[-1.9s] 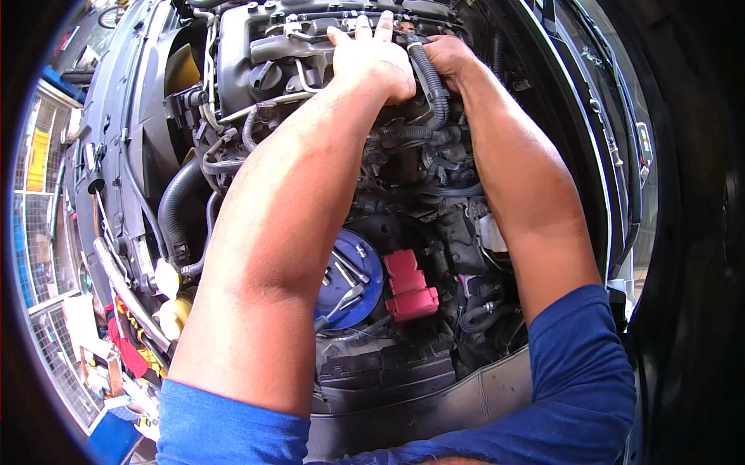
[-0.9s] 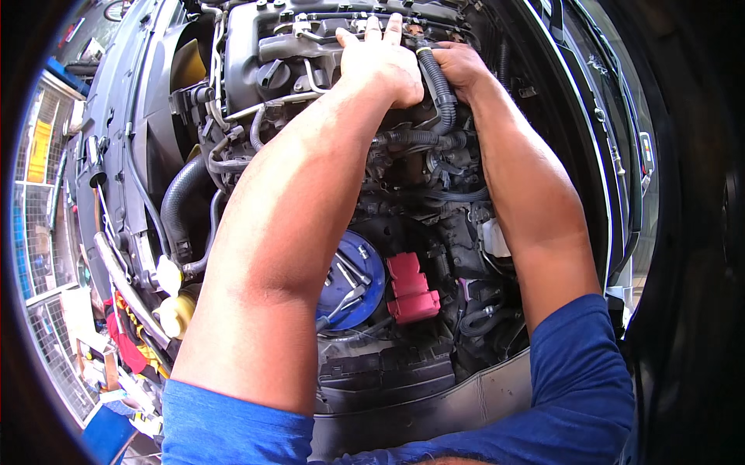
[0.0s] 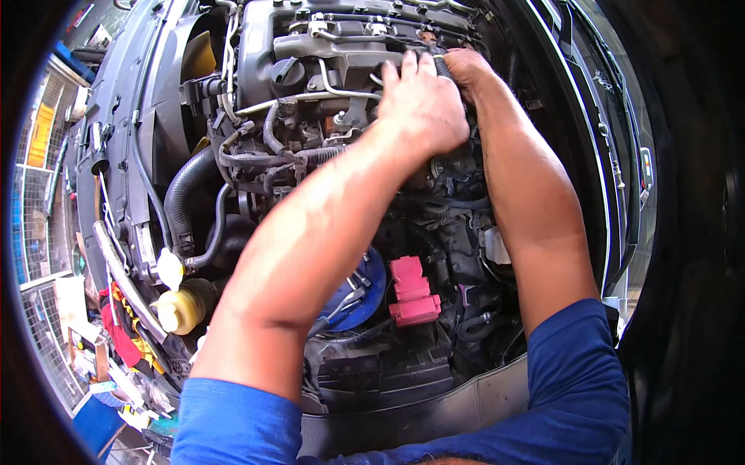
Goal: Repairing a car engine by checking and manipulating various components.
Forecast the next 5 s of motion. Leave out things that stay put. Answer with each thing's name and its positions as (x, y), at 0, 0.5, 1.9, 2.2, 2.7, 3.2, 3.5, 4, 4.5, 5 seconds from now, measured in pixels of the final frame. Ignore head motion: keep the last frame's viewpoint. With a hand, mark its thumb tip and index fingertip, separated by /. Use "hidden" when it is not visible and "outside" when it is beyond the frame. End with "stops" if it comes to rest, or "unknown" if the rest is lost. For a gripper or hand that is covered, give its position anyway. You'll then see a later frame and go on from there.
left hand: (440, 106)/(428, 87) (467, 94)/(432, 67) (461, 101)/(443, 77) (442, 102)/(430, 86) (399, 87)/(401, 58) (393, 83)/(404, 52) (397, 87)/(400, 53) (397, 88)/(397, 53) (395, 86)/(397, 53) (401, 80)/(396, 53)

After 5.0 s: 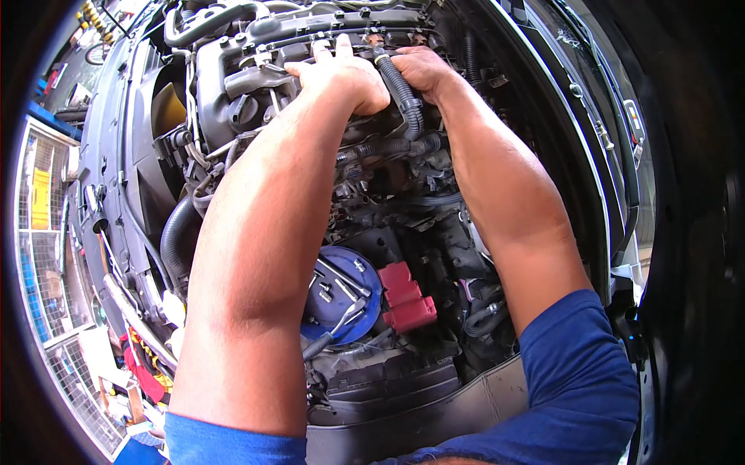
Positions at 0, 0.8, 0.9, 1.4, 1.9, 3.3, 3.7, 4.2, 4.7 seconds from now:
left hand: (366, 87)/(359, 61) (355, 97)/(359, 71) (347, 96)/(350, 69) (359, 96)/(361, 65) (354, 93)/(358, 64) (364, 95)/(360, 67) (363, 99)/(360, 67) (366, 96)/(360, 68) (366, 94)/(359, 70)
right hand: (380, 63)/(375, 64) (380, 62)/(379, 62) (369, 62)/(371, 66) (371, 57)/(376, 60) (380, 58)/(380, 59) (382, 63)/(380, 63) (391, 59)/(384, 66) (392, 48)/(382, 61) (381, 34)/(391, 42)

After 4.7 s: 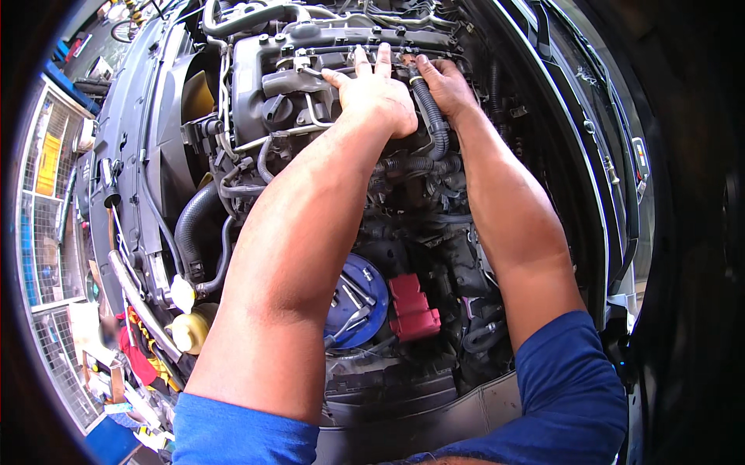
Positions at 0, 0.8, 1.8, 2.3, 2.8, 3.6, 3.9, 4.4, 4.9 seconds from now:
left hand: (396, 111)/(390, 86) (397, 113)/(391, 88) (397, 110)/(389, 85) (396, 109)/(389, 84) (360, 331)/(373, 292) (362, 334)/(366, 307) (359, 334)/(364, 304) (358, 331)/(362, 299) (356, 331)/(359, 299)
right hand: (414, 55)/(421, 63) (424, 58)/(436, 54) (423, 53)/(439, 47) (423, 53)/(421, 52) (467, 104)/(481, 102) (495, 115)/(500, 110) (490, 123)/(510, 114) (488, 112)/(505, 116) (489, 115)/(502, 123)

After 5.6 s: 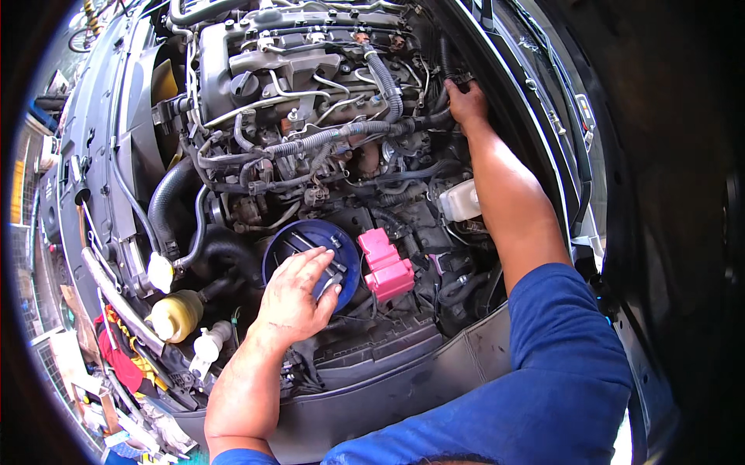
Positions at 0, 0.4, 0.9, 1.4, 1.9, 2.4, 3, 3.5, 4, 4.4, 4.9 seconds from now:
wiring harness branch with grey connector: (315, 195) (315, 195) (315, 195) (315, 195) (313, 194) (338, 208) (298, 216) (300, 212) stops
left hand: (333, 289)/(329, 254) (334, 290)/(330, 253) (337, 288)/(330, 252) (335, 294)/(322, 261) (331, 296)/(320, 266) (287, 217)/(276, 198) (293, 173)/(288, 161) (294, 173)/(293, 155) (300, 168)/(300, 152) (296, 169)/(295, 154) (295, 174)/(294, 155)
right hand: (444, 79)/(461, 78) (430, 104)/(441, 96) (409, 72)/(409, 68) (328, 149)/(333, 134) (317, 190)/(324, 170) (328, 185)/(314, 175) (298, 202)/(299, 162) (298, 198)/(301, 154) (295, 197)/(303, 156) (294, 197)/(302, 164) (295, 197)/(305, 156)

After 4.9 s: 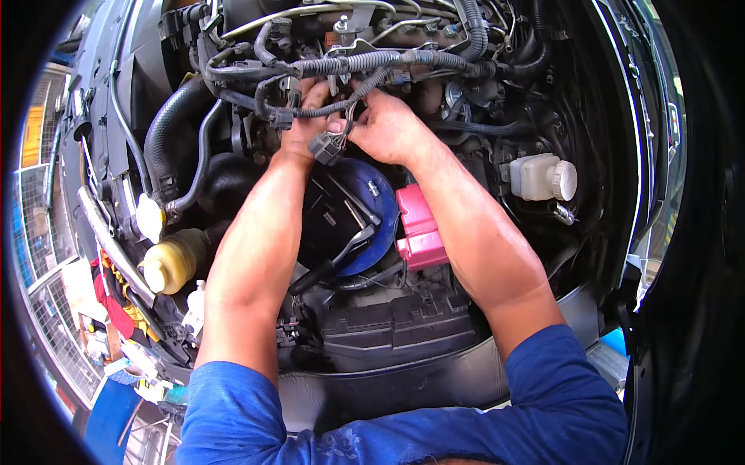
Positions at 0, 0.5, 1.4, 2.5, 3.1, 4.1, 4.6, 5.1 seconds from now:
left hand: (333, 102)/(336, 80) (338, 98)/(334, 81) (345, 104)/(337, 82) (332, 103)/(327, 77) (340, 103)/(335, 65) (343, 98)/(335, 78) (346, 94)/(326, 94) (343, 92)/(329, 97)
right hand: (330, 130)/(348, 83) (329, 128)/(340, 90) (333, 127)/(350, 86) (337, 119)/(345, 100) (336, 120)/(344, 103) (346, 128)/(350, 107) stops

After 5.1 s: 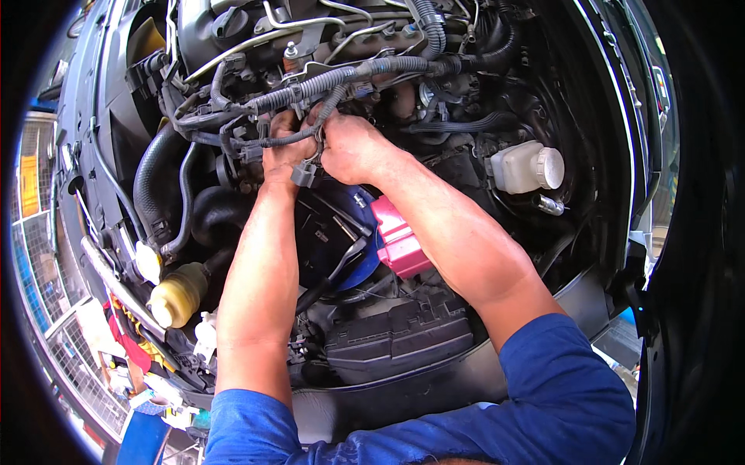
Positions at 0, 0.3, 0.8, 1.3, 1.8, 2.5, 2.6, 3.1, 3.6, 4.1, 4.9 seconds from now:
wiring harness branch with grey connector: (305, 173) (304, 172) (304, 161) (320, 154) (321, 161) (319, 152) (319, 151) (318, 145) stops
left hand: (311, 110)/(299, 117) (289, 142)/(278, 131) (306, 235)/(287, 198) (304, 219)/(283, 189) (311, 225)/(293, 193) (305, 230)/(288, 194) (309, 230)/(291, 193) (312, 235)/(293, 197) (311, 238)/(292, 198) (307, 240)/(294, 201) (303, 237)/(293, 205)
right hand: (319, 147)/(316, 122) (333, 150)/(329, 128) (358, 142)/(365, 119) (331, 131)/(340, 120) (327, 136)/(350, 122) (313, 145)/(331, 140) (316, 146)/(340, 139) (462, 95)/(463, 80) (449, 97)/(451, 93) (432, 115)/(436, 110) (415, 90)/(417, 89)

